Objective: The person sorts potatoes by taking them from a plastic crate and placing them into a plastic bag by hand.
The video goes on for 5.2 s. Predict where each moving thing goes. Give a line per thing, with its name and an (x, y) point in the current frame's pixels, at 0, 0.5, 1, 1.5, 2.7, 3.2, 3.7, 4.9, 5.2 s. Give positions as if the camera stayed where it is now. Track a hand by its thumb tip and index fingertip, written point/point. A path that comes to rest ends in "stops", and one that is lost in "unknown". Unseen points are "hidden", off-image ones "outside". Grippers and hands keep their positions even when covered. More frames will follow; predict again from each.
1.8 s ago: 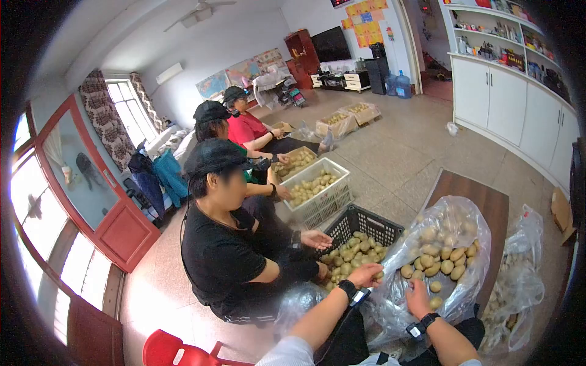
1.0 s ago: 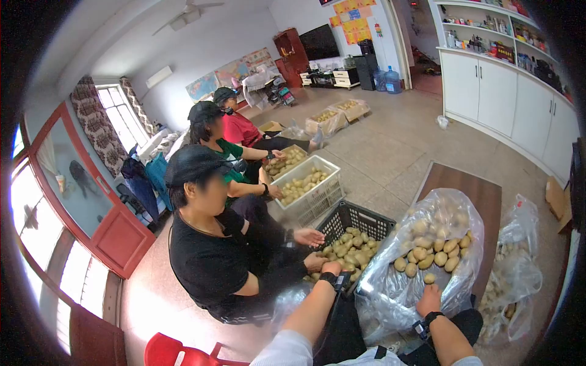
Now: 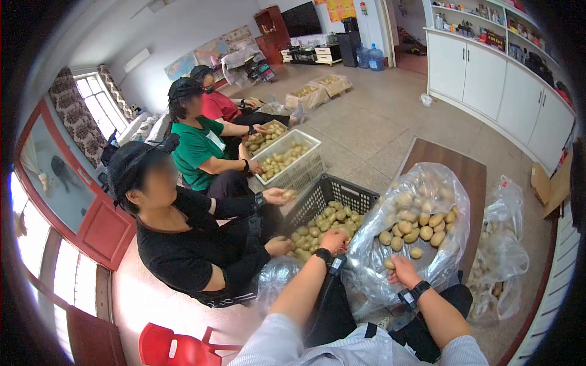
yellow potato: (389, 264) (362, 248) (341, 236) hidden hidden hidden hidden hidden hidden
oval yellow potato: hidden hidden hidden hidden hidden (438, 237) (435, 240) (425, 247) (413, 255)
left hand: (347, 234)/(346, 236) (364, 241)/(368, 245) (338, 230)/(340, 231) (329, 233)/(330, 234) (328, 235)/(331, 241) (329, 241)/(327, 244) (331, 241)/(329, 244) (318, 247)/(317, 247) (316, 248)/(312, 249)
right hand: (393, 257)/(390, 264) (368, 246)/(364, 246) (399, 254)/(404, 246) (429, 248)/(435, 241) (438, 234)/(443, 228) (440, 236)/(450, 231) (431, 243)/(443, 236) (420, 251)/(432, 241) (410, 261)/(418, 247)

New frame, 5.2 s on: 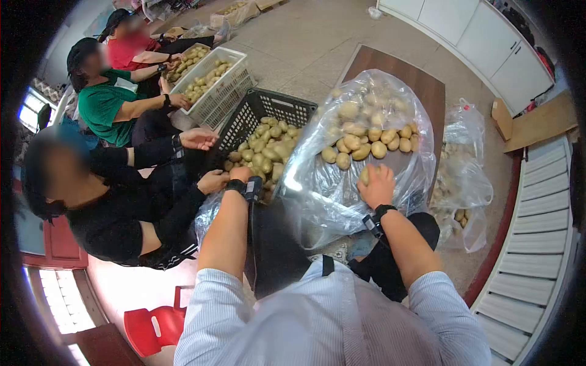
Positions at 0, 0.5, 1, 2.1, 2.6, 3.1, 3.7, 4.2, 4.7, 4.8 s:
small round yellow potato: (373, 185) (373, 185) (373, 185) (373, 185) (362, 192) (350, 199) (297, 167) (275, 163) hidden hidden
oval yellow potato: (365, 176) (355, 183) (353, 175) (276, 165) hidden hidden hidden hidden hidden hidden
oblong yellow potato: (395, 169) (388, 180) (381, 193) stops
left hand: (252, 175)/(248, 177) (247, 175)/(246, 174) (262, 159)/(265, 160) (271, 155)/(276, 160) (251, 173)/(247, 172) (254, 168)/(251, 171) (288, 158)/(295, 168) (273, 154)/(275, 157) (263, 168)/(260, 166) (261, 171)/(256, 169)
right hand: (362, 183)/(370, 166) (357, 193)/(360, 176) (353, 187)/(360, 174) (331, 194)/(331, 182) (358, 202)/(356, 194) (352, 189)/(351, 186) (296, 176)/(299, 160) (345, 183)/(351, 169) (373, 194)/(379, 177) (373, 195)/(375, 178)

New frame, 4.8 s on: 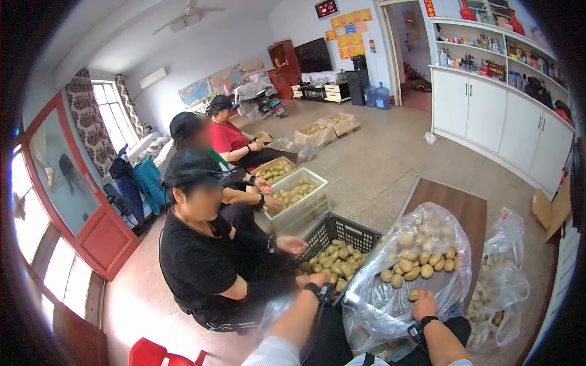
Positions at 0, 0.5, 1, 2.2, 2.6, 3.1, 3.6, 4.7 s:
oval yellow potato: (414, 295) (399, 300) (395, 304) (351, 280) hidden hidden hidden hidden
oblong yellow potato: (423, 301) (423, 301) (423, 301) (423, 301) (408, 301) (406, 303) (398, 295) hidden
left hand: (328, 281)/(324, 279) (327, 286)/(322, 284) (318, 281)/(316, 283) (351, 268)/(355, 275) (335, 282)/(329, 276) (315, 279)/(310, 279) (336, 267)/(336, 269) (322, 277)/(317, 275)
right hand: (417, 306)/(420, 292) (407, 307)/(405, 296) (402, 308)/(399, 297) (365, 292)/(369, 281) (409, 307)/(417, 293) (409, 312)/(415, 301) (393, 300)/(395, 300) (396, 317)/(397, 313)

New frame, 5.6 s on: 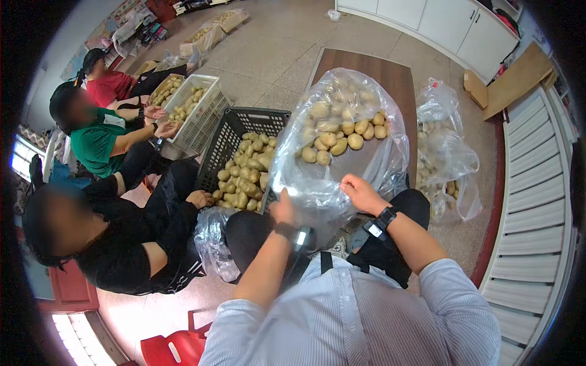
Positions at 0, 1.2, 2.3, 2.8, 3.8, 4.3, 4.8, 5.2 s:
pale yellow potato: hidden hidden (308, 198) (279, 181) hidden hidden hidden hidden
left hand: (284, 188)/(287, 199) (301, 204)/(308, 207) (295, 186)/(294, 188) (267, 180)/(278, 178) (281, 178)/(275, 180) (313, 183)/(310, 192) (321, 190)/(319, 200) (308, 190)/(302, 193)
right hand: (342, 187)/(344, 186) (323, 205)/(313, 192) (306, 191)/(305, 192) (314, 197)/(318, 188) (340, 175)/(345, 175) (332, 187)/(336, 192) (331, 193)/(332, 197) (329, 203)/(335, 206)

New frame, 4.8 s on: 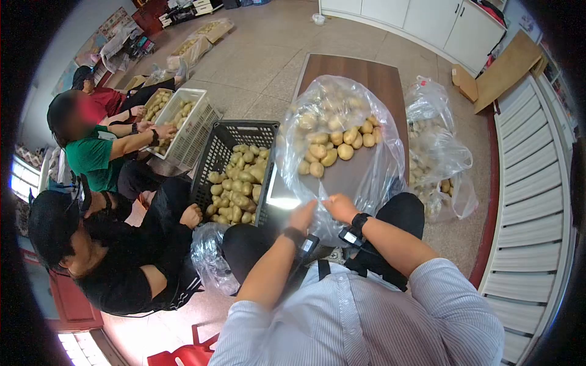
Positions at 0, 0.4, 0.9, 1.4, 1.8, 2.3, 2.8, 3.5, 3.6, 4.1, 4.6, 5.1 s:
clear plastic bag of potatoes: (341, 151) (338, 153) (337, 157) (336, 161) (322, 160) (323, 160) (317, 164) (315, 165) (315, 165) (318, 163) (319, 160) (321, 165)
yellow potato: hidden hidden hidden hidden hidden hidden hidden hidden hidden hidden (316, 183) (287, 183)
left hand: (314, 201)/(314, 210) (302, 201)/(296, 205) (291, 191)/(279, 190) (307, 198)/(302, 193) (279, 171)/(271, 160) (262, 164)/(258, 159) (259, 169)/(263, 169) (283, 197)/(287, 197) (285, 197)/(288, 197) (288, 197)/(291, 198) (293, 196)/(294, 198) (304, 197)/(308, 201)
right hand: (325, 204)/(327, 207) (324, 213)/(330, 216) (322, 210)/(330, 209) (332, 144)/(329, 135) (327, 117)/(329, 104) (334, 109)/(342, 107) (327, 168)/(331, 152) (315, 189)/(307, 176) (316, 183)/(307, 173) (327, 181)/(324, 178) (318, 190)/(314, 175) (302, 207)/(307, 199)

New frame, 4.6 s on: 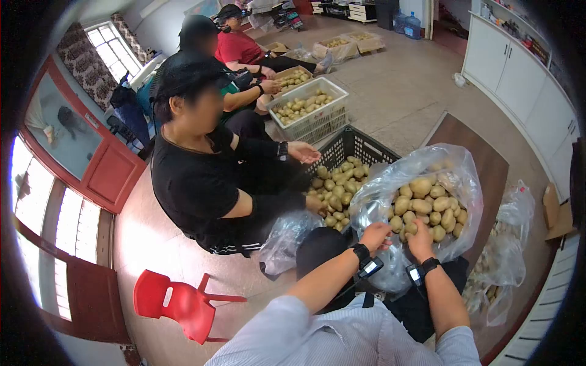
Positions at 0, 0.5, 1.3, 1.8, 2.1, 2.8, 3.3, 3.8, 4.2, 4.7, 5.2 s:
yellow potato: (411, 228) (390, 214) (354, 191) hidden hidden hidden hidden hidden hidden hidden hidden
yellow potato: hidden hidden hidden hidden hidden (398, 227) (390, 229) (362, 201) hidden hidden hidden
long yellow potato: hidden (427, 236) (427, 236) (427, 236) (427, 236) (427, 236) (427, 236) (440, 232) (427, 236) (411, 240) (401, 233)
left hand: (391, 228)/(390, 229) (399, 234)/(399, 239) (350, 183)/(355, 187) (332, 201)/(321, 201) (326, 202)/(321, 201) (382, 213)/(380, 215) (388, 222)/(390, 224) (361, 192)/(364, 196) (333, 190)/(335, 190) (336, 204)/(325, 204) (353, 200)/(352, 198)
right hand: (409, 234)/(414, 220) (394, 241)/(400, 236) (406, 241)/(408, 232) (407, 244)/(405, 236) (407, 248)/(406, 239) (392, 234)/(395, 227) (389, 234)/(392, 224) (422, 238)/(429, 230) (419, 243)/(424, 234) (409, 248)/(418, 237) (398, 235)/(402, 236)

